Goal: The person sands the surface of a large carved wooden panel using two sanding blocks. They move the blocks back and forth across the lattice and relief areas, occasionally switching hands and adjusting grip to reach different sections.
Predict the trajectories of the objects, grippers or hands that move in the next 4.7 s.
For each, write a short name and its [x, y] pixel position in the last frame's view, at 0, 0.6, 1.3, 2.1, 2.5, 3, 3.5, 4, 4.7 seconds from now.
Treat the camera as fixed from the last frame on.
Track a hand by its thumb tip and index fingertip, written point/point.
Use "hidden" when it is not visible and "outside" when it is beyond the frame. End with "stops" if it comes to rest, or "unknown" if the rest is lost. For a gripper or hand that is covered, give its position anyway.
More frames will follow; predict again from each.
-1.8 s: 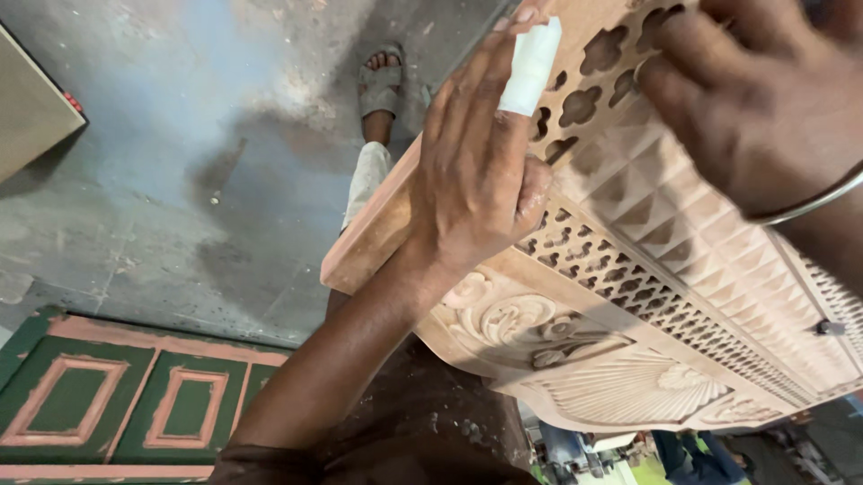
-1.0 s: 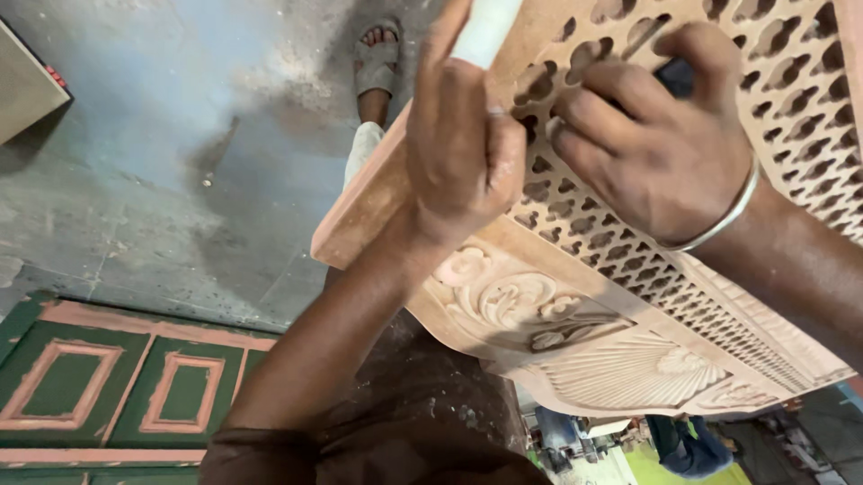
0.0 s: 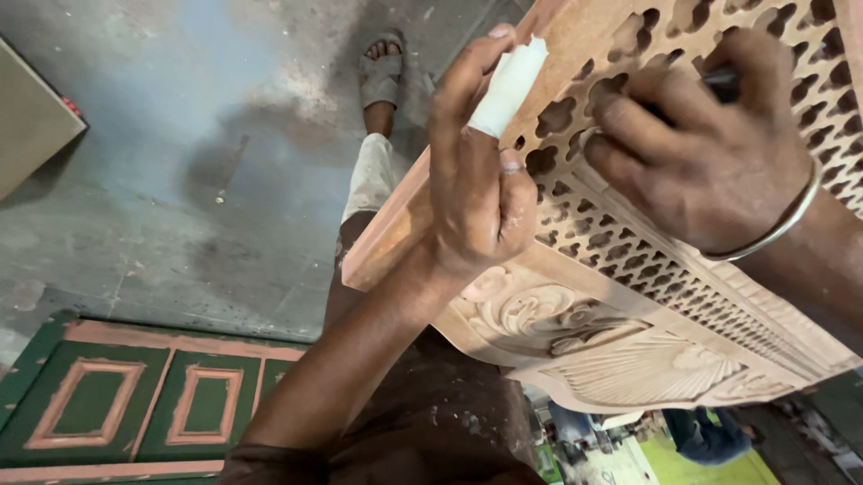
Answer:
folded dark gray sandpaper: [719, 84] [708, 98] [737, 175] [609, 263] [654, 264] outside outside outside outside
left hand: [511, 150]/[517, 75] [516, 149]/[532, 68] [490, 221]/[489, 171] [503, 221]/[481, 224] [640, 228]/[702, 125] [720, 119]/[755, 35] [751, 134]/[787, 81] [718, 135]/[766, 86] [698, 137]/[776, 86]
right hand: [616, 150]/[602, 140] [610, 150]/[594, 141] [684, 184]/[735, 169] [590, 270]/[629, 248] [637, 263]/[673, 246] [858, 155]/outside outside outside outside

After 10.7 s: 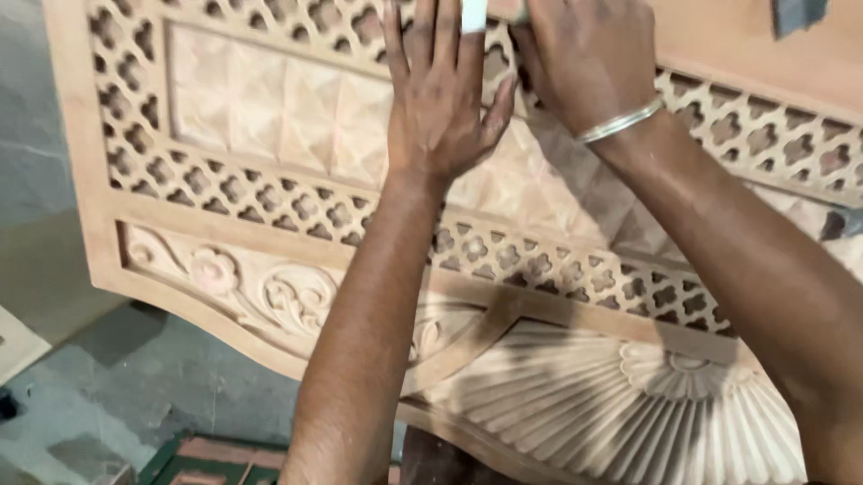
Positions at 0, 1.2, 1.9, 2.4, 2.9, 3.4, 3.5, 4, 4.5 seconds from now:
left hand: [511, 75]/[474, 5] [719, 138]/[712, 89] [793, 124]/[772, 63] [816, 131]/[780, 76] outside/[861, 122] outside outside outside outside

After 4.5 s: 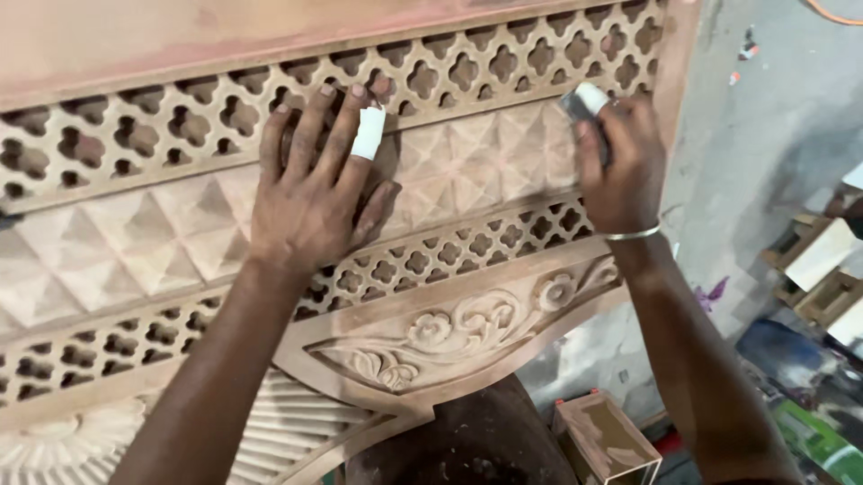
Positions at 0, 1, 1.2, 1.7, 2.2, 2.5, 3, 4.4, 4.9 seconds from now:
folded dark gray sandpaper: [583, 119] [518, 90] [506, 83] [535, 86] [505, 78] [511, 78] [514, 91] [516, 83] [512, 93]
left hand: [389, 183]/[366, 128] [427, 77]/[398, 36] [425, 69]/[386, 20] [423, 66]/[395, 23] [442, 86]/[414, 35] [435, 87]/[413, 38] [434, 86]/[411, 37] [428, 79]/[403, 43] [434, 76]/[406, 45]
right hand: [584, 124]/[594, 108] [530, 107]/[524, 92] [529, 90]/[526, 79] [524, 90]/[525, 78] [534, 98]/[542, 82] [532, 96]/[532, 80] [527, 100]/[528, 87] [514, 87]/[519, 71] [544, 87]/[529, 75]

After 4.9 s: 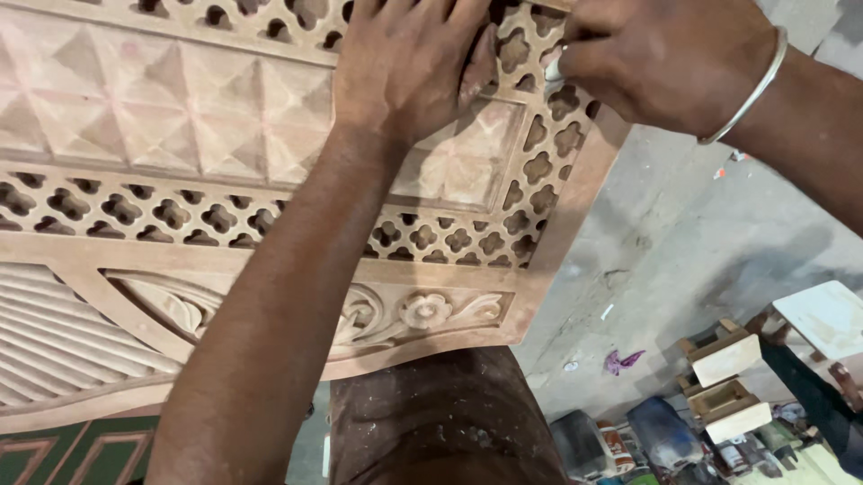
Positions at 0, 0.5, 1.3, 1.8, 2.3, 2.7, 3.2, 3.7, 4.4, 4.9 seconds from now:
folded dark gray sandpaper: [554, 84] [567, 71] [642, 157] [632, 178] [628, 161] [666, 137] [616, 145] [469, 122] [322, 92] [307, 77]
right hand: [587, 89]/[578, 71] [573, 80]/[574, 64] [654, 163]/[649, 157] [615, 181]/[651, 151] [613, 156]/[630, 134] [621, 110]/[634, 121] [612, 131]/[625, 138] [458, 146]/[475, 112] [327, 112]/[331, 100] [321, 102]/[325, 90]

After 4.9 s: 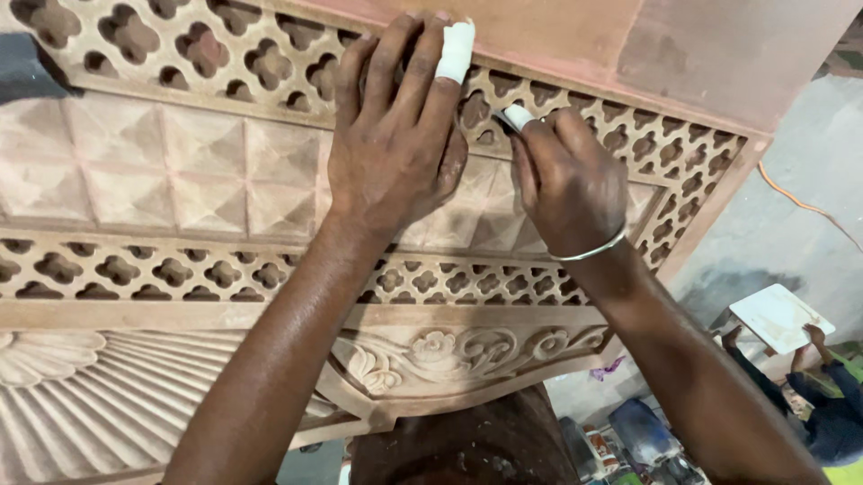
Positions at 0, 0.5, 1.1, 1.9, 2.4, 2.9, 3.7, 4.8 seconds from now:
folded dark gray sandpaper: [507, 124] [502, 124] [515, 126] [506, 141] [521, 131] [509, 142] [500, 186] [669, 152]
left hand: [449, 118]/[444, 53] [453, 119]/[448, 53] [449, 126]/[445, 64] [439, 120]/[433, 76] [442, 130]/[435, 69] [443, 131]/[434, 67] [433, 128]/[429, 64] [596, 186]/[600, 148]
right hand: [517, 146]/[525, 136] [520, 142]/[526, 135] [563, 135]/[539, 115] [541, 127]/[517, 121] [545, 129]/[527, 125] [556, 131]/[536, 128] [543, 137]/[524, 143] [678, 148]/[655, 149]

